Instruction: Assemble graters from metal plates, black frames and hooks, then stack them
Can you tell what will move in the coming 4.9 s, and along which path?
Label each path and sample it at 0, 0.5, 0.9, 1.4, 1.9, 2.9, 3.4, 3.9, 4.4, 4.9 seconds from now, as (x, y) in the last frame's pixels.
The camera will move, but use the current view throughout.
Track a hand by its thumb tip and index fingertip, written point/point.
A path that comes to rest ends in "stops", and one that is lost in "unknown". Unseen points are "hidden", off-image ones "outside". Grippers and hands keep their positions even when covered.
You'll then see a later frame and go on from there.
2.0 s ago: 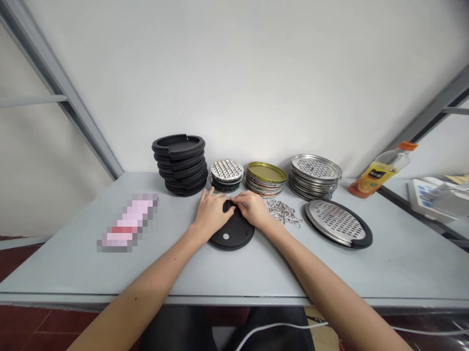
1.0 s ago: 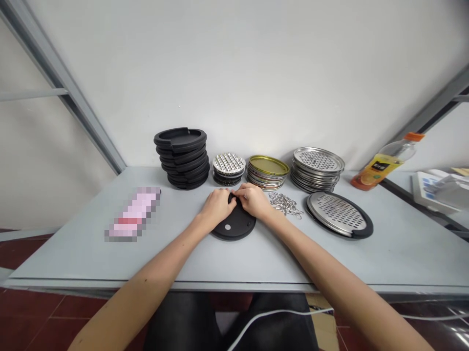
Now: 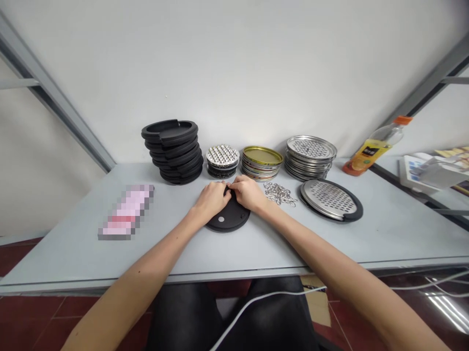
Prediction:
black-framed round grater: (227, 210) (228, 210) (227, 210) (227, 210) (225, 211) (226, 207) (215, 190) (230, 192) (228, 200) (223, 188)
left hand: (228, 190)/(228, 188) (228, 190)/(229, 188) (228, 190)/(229, 183) (228, 190)/(229, 186) (228, 191)/(232, 184) (219, 237)/(226, 191) (195, 186)/(216, 181) (210, 195)/(209, 169) (208, 196)/(220, 186) (211, 196)/(211, 186)
right hand: (234, 188)/(227, 190) (237, 188)/(227, 189) (236, 188)/(227, 184) (237, 187)/(228, 187) (237, 186)/(229, 186) (237, 185)/(229, 183) (227, 197)/(229, 184) (240, 169)/(238, 175) (234, 179)/(230, 184) (243, 189)/(238, 171)

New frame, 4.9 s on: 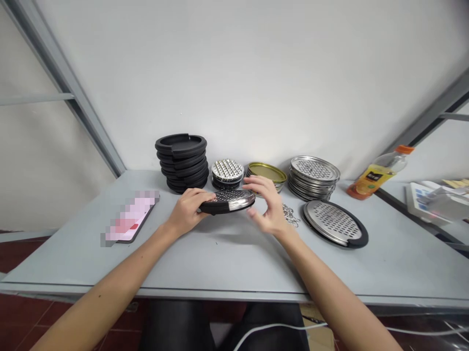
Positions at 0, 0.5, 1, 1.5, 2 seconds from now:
black-framed round grater: (227, 202) (227, 208) (232, 201) (236, 199) (356, 200)
left hand: (215, 209)/(216, 199) (216, 213)/(217, 203) (209, 201)/(214, 191) (209, 203)/(209, 179) (215, 213)/(219, 196)
right hand: (247, 206)/(243, 187) (235, 213)/(230, 203) (237, 208)/(235, 195) (249, 191)/(242, 186) (371, 201)/(363, 185)

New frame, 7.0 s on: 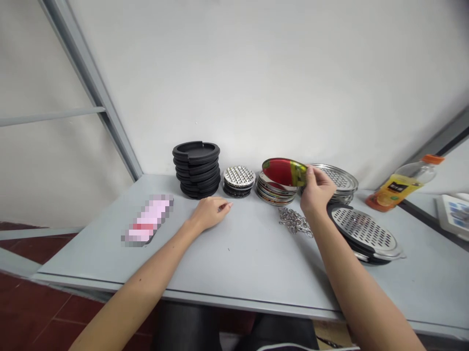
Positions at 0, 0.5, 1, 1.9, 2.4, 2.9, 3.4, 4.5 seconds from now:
gold metal plate: (287, 173) (253, 218) (238, 204) (238, 217) stops
perforated disc with yellow underside: (239, 175) (239, 175) (239, 175) (239, 175) (239, 175) (239, 175) (240, 174) (235, 165)
left hand: (230, 204)/(226, 213) (227, 202)/(225, 209) (221, 197)/(224, 203) (222, 208)/(226, 205) (228, 205)/(229, 192) (238, 196)/(240, 189) (240, 201)/(237, 182) (228, 184)/(226, 169)
right hand: (310, 168)/(305, 167) (272, 192)/(267, 194) (252, 210)/(248, 209) (246, 218)/(242, 208) (246, 216)/(244, 204) (246, 217)/(243, 205) (245, 217)/(242, 205) (246, 217)/(244, 201)

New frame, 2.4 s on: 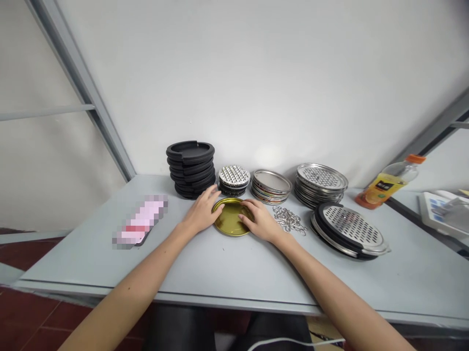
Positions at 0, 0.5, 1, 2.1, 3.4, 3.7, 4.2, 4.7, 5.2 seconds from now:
perforated disc with yellow underside: (234, 175) (234, 175) (235, 174) (230, 165) (230, 167) (230, 172) (227, 184) (222, 195) (225, 192)
silver perforated disc: hidden hidden hidden hidden hidden hidden (237, 183) (229, 212) (229, 211)
left hand: (222, 205)/(223, 192) (232, 195)/(235, 188) (235, 200)/(232, 182) (222, 184)/(220, 168) (214, 179)/(219, 167) (210, 179)/(218, 168) (213, 192)/(222, 185) (218, 194)/(226, 188) (216, 193)/(228, 188)
right hand: (241, 215)/(238, 204) (240, 216)/(238, 205) (240, 217)/(237, 205) (241, 216)/(239, 201) (228, 212)/(231, 188) (231, 206)/(235, 185) (245, 200)/(244, 184) (241, 204)/(243, 191) (237, 207)/(237, 198)

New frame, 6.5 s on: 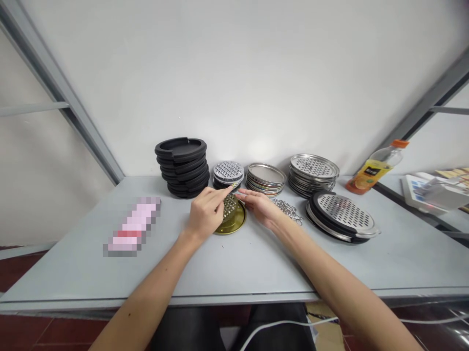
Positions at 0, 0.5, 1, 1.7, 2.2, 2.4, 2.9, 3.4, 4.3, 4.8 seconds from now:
perforated disc with yellow underside: (226, 191) (224, 193) (201, 172) (217, 178) (222, 190) (223, 190) (223, 192) (229, 199) (223, 208) (224, 210)
silver perforated disc: (224, 206) (225, 207) (230, 189) (230, 164) (228, 168) stops
left hand: (220, 198)/(234, 188) (221, 200)/(237, 188) (186, 179)/(173, 162) (206, 191)/(215, 186) (215, 196)/(226, 199) (215, 196)/(226, 199) (217, 198)/(227, 202) (223, 204)/(233, 207) (209, 197)/(214, 193) (210, 198)/(213, 201)
right hand: (238, 196)/(237, 191) (233, 206)/(236, 193) (250, 192)/(253, 182) (242, 165)/(244, 160) (242, 173)/(236, 168) (240, 174)/(235, 164) (241, 176)/(238, 168) (246, 198)/(245, 197) (244, 208)/(239, 207) (244, 209)/(239, 207)

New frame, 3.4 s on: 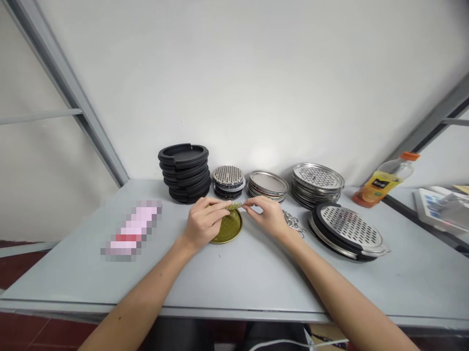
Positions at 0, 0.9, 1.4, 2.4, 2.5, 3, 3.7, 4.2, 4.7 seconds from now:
perforated disc with yellow underside: (228, 207) (222, 215) (223, 217) (222, 216) (221, 216) (221, 216) (220, 216) stops
left hand: (221, 212)/(231, 215) (208, 204)/(214, 200) (209, 204)/(212, 208) (214, 231)/(220, 202) (214, 231)/(221, 203) (214, 233)/(221, 205) (212, 240)/(220, 205) (212, 240)/(221, 204) (211, 241)/(218, 207)
right hand: (246, 206)/(244, 205) (243, 216)/(239, 215) (243, 217)/(239, 215) (243, 217)/(236, 211) (241, 216)/(235, 210) (236, 214)/(234, 207) (237, 214)/(233, 209) (236, 215)/(233, 211) (235, 220)/(232, 216)

